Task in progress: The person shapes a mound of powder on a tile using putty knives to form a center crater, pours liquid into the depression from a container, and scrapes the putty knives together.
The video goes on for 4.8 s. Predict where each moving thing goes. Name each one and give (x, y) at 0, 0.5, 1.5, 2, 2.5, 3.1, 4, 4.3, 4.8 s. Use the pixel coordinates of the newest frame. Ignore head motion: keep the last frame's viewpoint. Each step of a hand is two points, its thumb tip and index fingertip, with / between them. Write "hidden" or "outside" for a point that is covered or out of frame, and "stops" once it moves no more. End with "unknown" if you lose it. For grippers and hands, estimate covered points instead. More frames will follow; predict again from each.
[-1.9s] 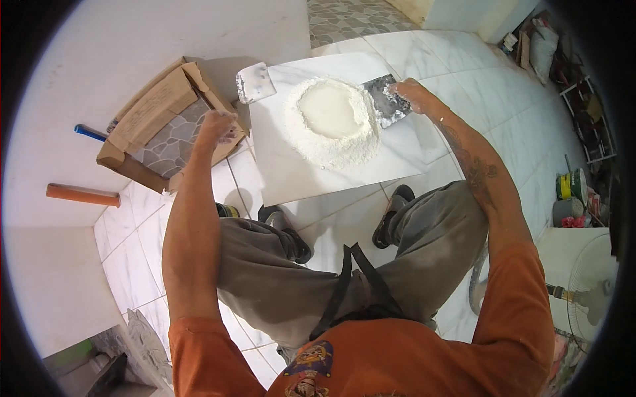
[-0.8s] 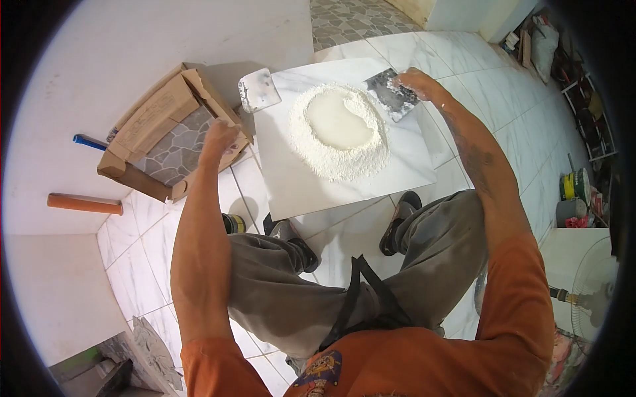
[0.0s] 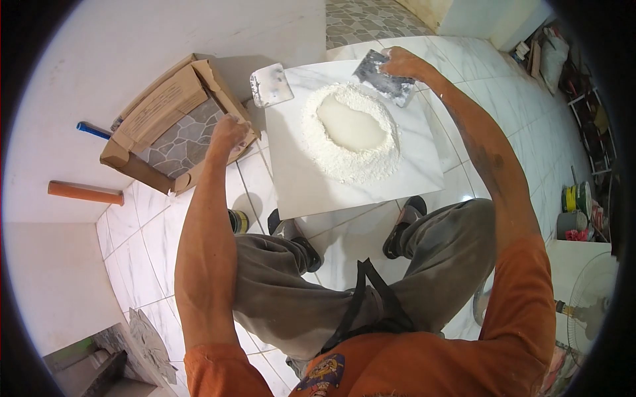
dark metal putty knife: (384, 77) (372, 77) (357, 65) (318, 82) (300, 101) (288, 104) (316, 106) (414, 116) (416, 177)
right hand: (382, 69)/(386, 60) (370, 68)/(367, 60) (353, 56)/(358, 47) (311, 78)/(300, 67) (311, 91)/(295, 88) (289, 94)/(275, 95) (327, 93)/(313, 89) (421, 104)/(423, 94) (430, 173)/(425, 169)

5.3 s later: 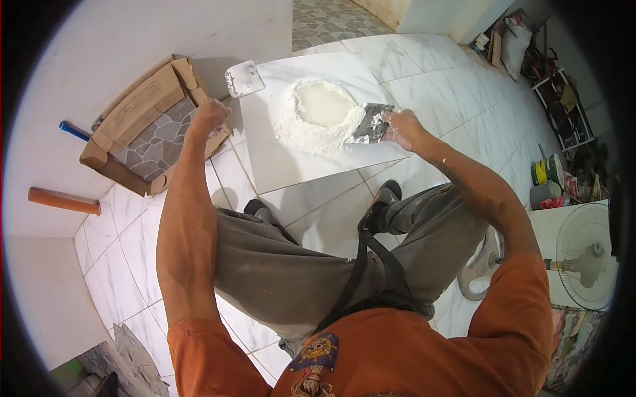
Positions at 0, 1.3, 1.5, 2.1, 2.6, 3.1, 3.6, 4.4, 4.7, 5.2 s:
dark metal putty knife: (371, 123) (349, 151) (350, 143) (356, 107) (344, 163) (326, 154) (343, 133) (379, 104) (373, 129) (369, 98)
right hand: (382, 114)/(376, 117) (362, 149)/(360, 148) (364, 140)/(359, 138) (372, 96)/(366, 99) (362, 160)/(358, 160) (343, 154)/(338, 150) (362, 128)/(355, 126) (391, 94)/(388, 93) (386, 120)/(380, 120) (368, 81)/(366, 87)

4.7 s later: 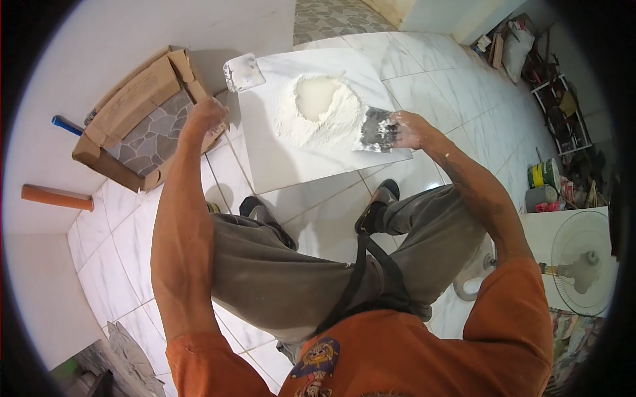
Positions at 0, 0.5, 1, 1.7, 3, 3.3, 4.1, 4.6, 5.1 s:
dark metal putty knife: (377, 130) (373, 97) (339, 68) (350, 171) (333, 131) (336, 117) (321, 95) (269, 140) (283, 139)
left hand: (226, 109)/(220, 116) (225, 111)/(220, 119) (225, 111)/(221, 120) (231, 109)/(225, 114) (225, 109)/(219, 117) (225, 110)/(217, 119) (315, 113)/(307, 112) (253, 138)/(249, 138) (271, 135)/(268, 135)
right hand: (390, 121)/(383, 120) (374, 80)/(371, 86) (330, 59)/(337, 51) (370, 168)/(361, 165) (353, 124)/(345, 122) (356, 104)/(349, 103) (342, 103)/(335, 107) (350, 200)/(344, 200) (370, 213)/(360, 206)

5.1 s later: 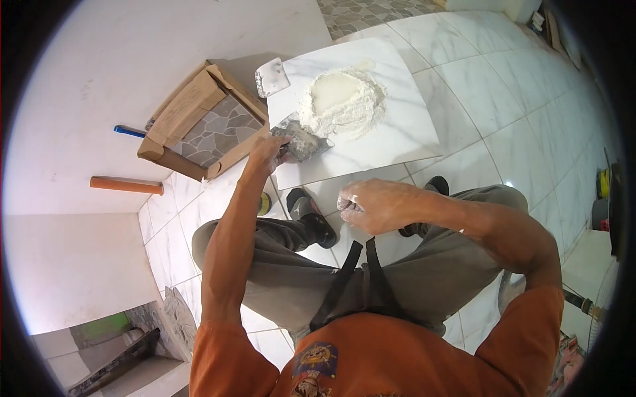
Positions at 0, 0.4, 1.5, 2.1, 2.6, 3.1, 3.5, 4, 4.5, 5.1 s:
dark metal putty knife: (300, 140) (289, 121) (277, 86) (289, 113) (299, 89) (290, 69) (275, 92) (301, 73) (331, 56) (316, 58)
left hand: (288, 138)/(286, 137) (284, 113)/(283, 114) (270, 78)/(270, 78) (284, 104)/(287, 105) (295, 78)/(291, 76) (286, 55)/(283, 59) (273, 78)/(273, 85) (305, 61)/(303, 59) (325, 47)/(325, 42) (319, 47)/(320, 44)
right hand: (350, 217)/(350, 208) (354, 214)/(356, 205) (358, 212)/(358, 202) (357, 213)/(356, 203) (359, 214)/(358, 203) (364, 214)/(361, 201) (368, 209)/(372, 200) (366, 208)/(364, 195) (368, 209)/(366, 196) (369, 205)/(370, 194)

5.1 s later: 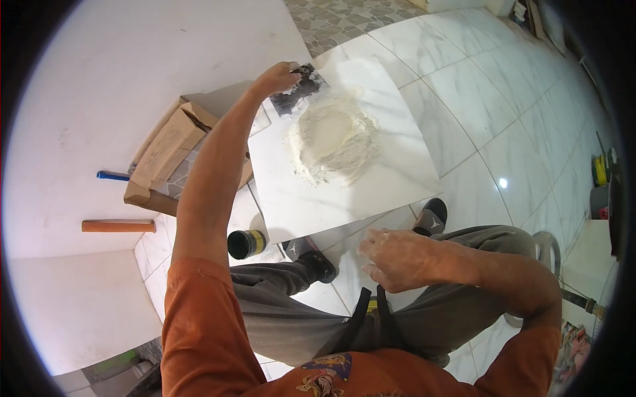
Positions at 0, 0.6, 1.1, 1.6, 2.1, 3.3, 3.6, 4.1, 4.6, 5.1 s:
dark metal putty knife: (298, 89) (342, 95) (327, 107) (337, 109) (341, 97) (335, 86) (333, 96) (383, 92) (367, 129) (347, 121)
white plaster-coated putty knife: (259, 119) (259, 119) (255, 116) (252, 114) (251, 113) (319, 97) (314, 95) (310, 118) (315, 141) (311, 142)
left hand: (300, 77)/(301, 71) (334, 89)/(339, 83) (318, 99)/(327, 93) (336, 108)/(336, 100) (238, 109)/(231, 112) (323, 116)/(312, 119) (321, 110)/(311, 109) (290, 128)/(283, 115) (279, 155)/(290, 138) (273, 156)/(285, 142)
right hand: (371, 272)/(370, 256) (372, 270)/(373, 258) (377, 223)/(378, 205) (335, 119)/(346, 98) (360, 98)/(364, 106) (337, 111)/(344, 115) (342, 122)/(353, 123) (414, 97)/(409, 85) (411, 130)/(398, 114) (380, 123)/(373, 113)

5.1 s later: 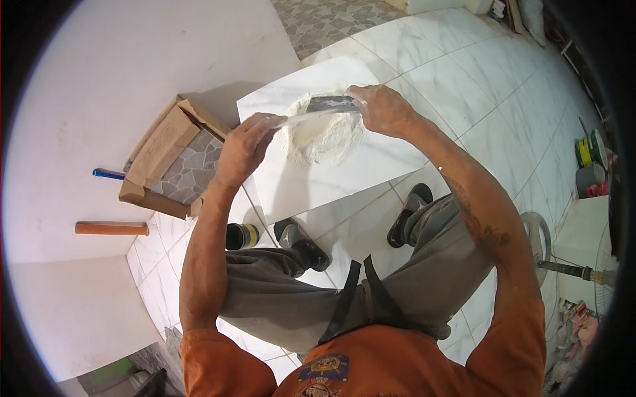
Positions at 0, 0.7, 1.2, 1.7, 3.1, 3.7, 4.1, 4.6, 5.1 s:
dark metal putty knife: (333, 103) (341, 98) (331, 95) (337, 90) (389, 149) (364, 146) (363, 122) (334, 113) (300, 113)
white plaster-coated putty knife: (303, 117) (263, 114) (266, 112) (300, 91) (225, 107) (230, 104) (215, 110) (213, 110) (220, 111)
left hand: (271, 131)/(282, 118) (249, 111)/(247, 119) (255, 111)/(252, 113) (295, 105)/(289, 104) (207, 101)/(211, 100) (211, 101)/(217, 96) (198, 107)/(204, 102) (195, 108)/(201, 102) (202, 106)/(206, 104)
right hand: (361, 103)/(354, 96) (355, 87)/(350, 90) (339, 87)/(339, 95) (339, 86)/(352, 105) (399, 142)/(398, 142) (372, 138)/(370, 135) (371, 113)/(368, 110) (335, 99)/(335, 98) (291, 104)/(307, 95)

